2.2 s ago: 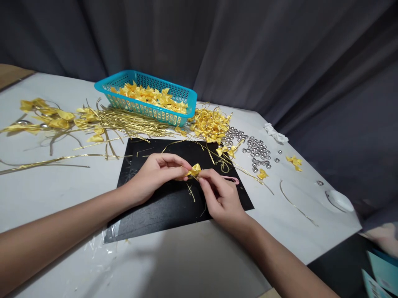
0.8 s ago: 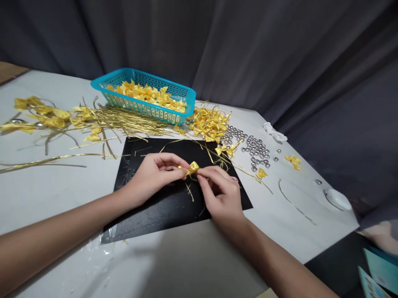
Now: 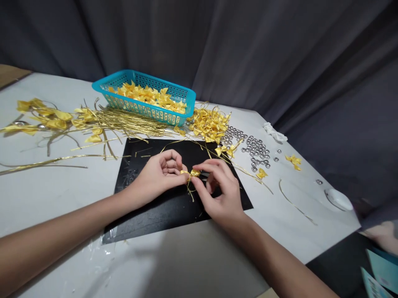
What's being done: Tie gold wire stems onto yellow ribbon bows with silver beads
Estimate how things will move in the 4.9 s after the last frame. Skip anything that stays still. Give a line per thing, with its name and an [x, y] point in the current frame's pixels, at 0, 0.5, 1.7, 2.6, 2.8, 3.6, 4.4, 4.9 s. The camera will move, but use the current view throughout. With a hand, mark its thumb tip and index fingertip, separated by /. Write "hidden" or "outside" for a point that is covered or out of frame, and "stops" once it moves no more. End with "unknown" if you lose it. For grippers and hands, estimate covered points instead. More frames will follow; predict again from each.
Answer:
yellow ribbon bow with gold wire: [190, 174] [186, 174] [192, 172] [193, 170] [192, 170] [192, 168] [194, 171] [191, 165]
left hand: [191, 179]/[179, 167] [190, 182]/[176, 170] [193, 175]/[185, 171] [192, 170]/[187, 169] [190, 168]/[185, 169] [190, 167]/[184, 164] [195, 173]/[185, 169] [191, 167]/[182, 164]
right hand: [195, 178]/[193, 171] [193, 169]/[192, 174] [234, 150]/[234, 152] [211, 172]/[205, 171] [202, 178]/[196, 176] [211, 178]/[198, 164] [221, 172]/[215, 166] [213, 175]/[206, 174]

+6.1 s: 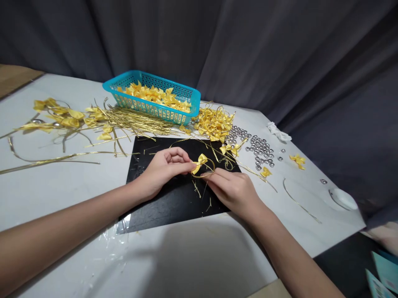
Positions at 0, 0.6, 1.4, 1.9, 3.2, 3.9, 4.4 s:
right hand: [207, 179]/[200, 177] [253, 173]/[234, 180] [214, 177]/[209, 178] [216, 178]/[208, 174] [216, 179]/[207, 177] stops

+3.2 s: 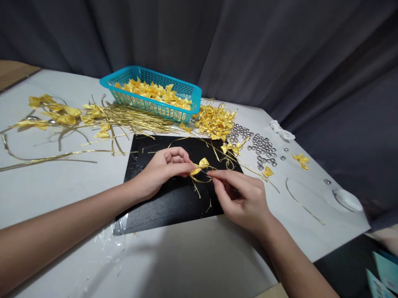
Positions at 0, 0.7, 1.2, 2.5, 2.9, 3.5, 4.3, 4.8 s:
left hand: [199, 166]/[189, 164] [198, 166]/[185, 163] [200, 169]/[192, 165] [201, 171]/[195, 167] [202, 171]/[198, 168] [200, 171]/[196, 170] stops
right hand: [216, 179]/[206, 177] [215, 181]/[205, 179] [215, 180]/[208, 178] [210, 177]/[205, 180] [210, 177]/[206, 179] [209, 174]/[206, 178] [209, 172]/[208, 176] [206, 173]/[205, 175]

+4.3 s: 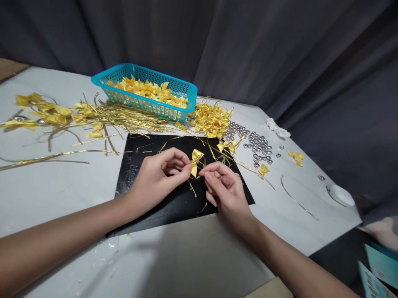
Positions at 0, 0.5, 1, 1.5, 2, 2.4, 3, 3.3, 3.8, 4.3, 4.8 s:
left hand: [193, 167]/[189, 168] [190, 169]/[190, 169] [190, 169]/[191, 170] [189, 173]/[193, 171] [190, 170]/[192, 165] [191, 169]/[192, 165] [191, 167]/[192, 165] [190, 166]/[191, 164] [188, 168]/[193, 166] [191, 172]/[195, 169] [192, 174]/[194, 176]
right hand: [204, 171]/[203, 175] [200, 171]/[200, 173] [200, 171]/[200, 173] [200, 171]/[199, 173] [202, 171]/[199, 174] [201, 171]/[199, 175] [199, 171]/[198, 175] [200, 171]/[199, 175] [200, 173]/[199, 175] [198, 172]/[197, 173] [208, 170]/[210, 168]

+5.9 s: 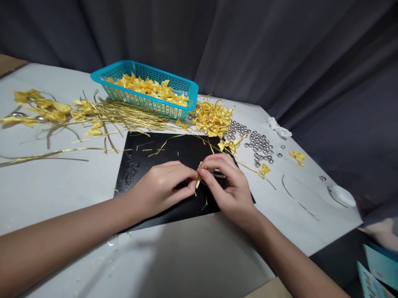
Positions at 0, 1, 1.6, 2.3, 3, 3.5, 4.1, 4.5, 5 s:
left hand: [196, 181]/[196, 185] [194, 182]/[194, 185] [193, 181]/[193, 185] [192, 180]/[193, 182] [194, 178]/[195, 173] [198, 168]/[195, 170] [193, 171]/[197, 167] [196, 170]/[197, 169] [200, 173]/[196, 178]
right hand: [202, 171]/[199, 175] [215, 163]/[212, 167] [226, 161]/[224, 165] [236, 161]/[235, 163] [207, 161]/[209, 168] [210, 166]/[207, 168] [213, 165]/[208, 166] [212, 165]/[207, 167] [233, 158]/[229, 162]

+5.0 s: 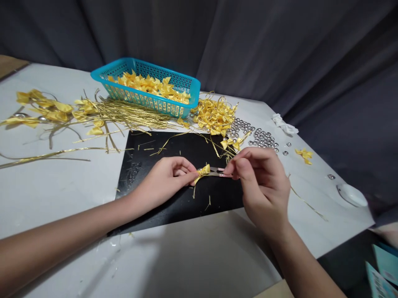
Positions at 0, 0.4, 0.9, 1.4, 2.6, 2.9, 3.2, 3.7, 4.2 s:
yellow ribbon bow with gold wire: [202, 172] [202, 173] [201, 166] [201, 166] [200, 163] [199, 162] [200, 165] [200, 165] [199, 162]
left hand: [203, 173]/[199, 177] [199, 171]/[198, 167] [200, 166]/[197, 167] [202, 170]/[197, 167] [200, 166]/[195, 164] [201, 170]/[195, 166] [198, 172]/[195, 169] [199, 171]/[196, 170] [205, 172]/[194, 163]
right hand: [239, 158]/[235, 162] [218, 160]/[216, 158] [203, 172]/[204, 172] [202, 174]/[201, 177] [213, 169]/[211, 174] [211, 171]/[209, 178] [209, 172]/[206, 179] stops

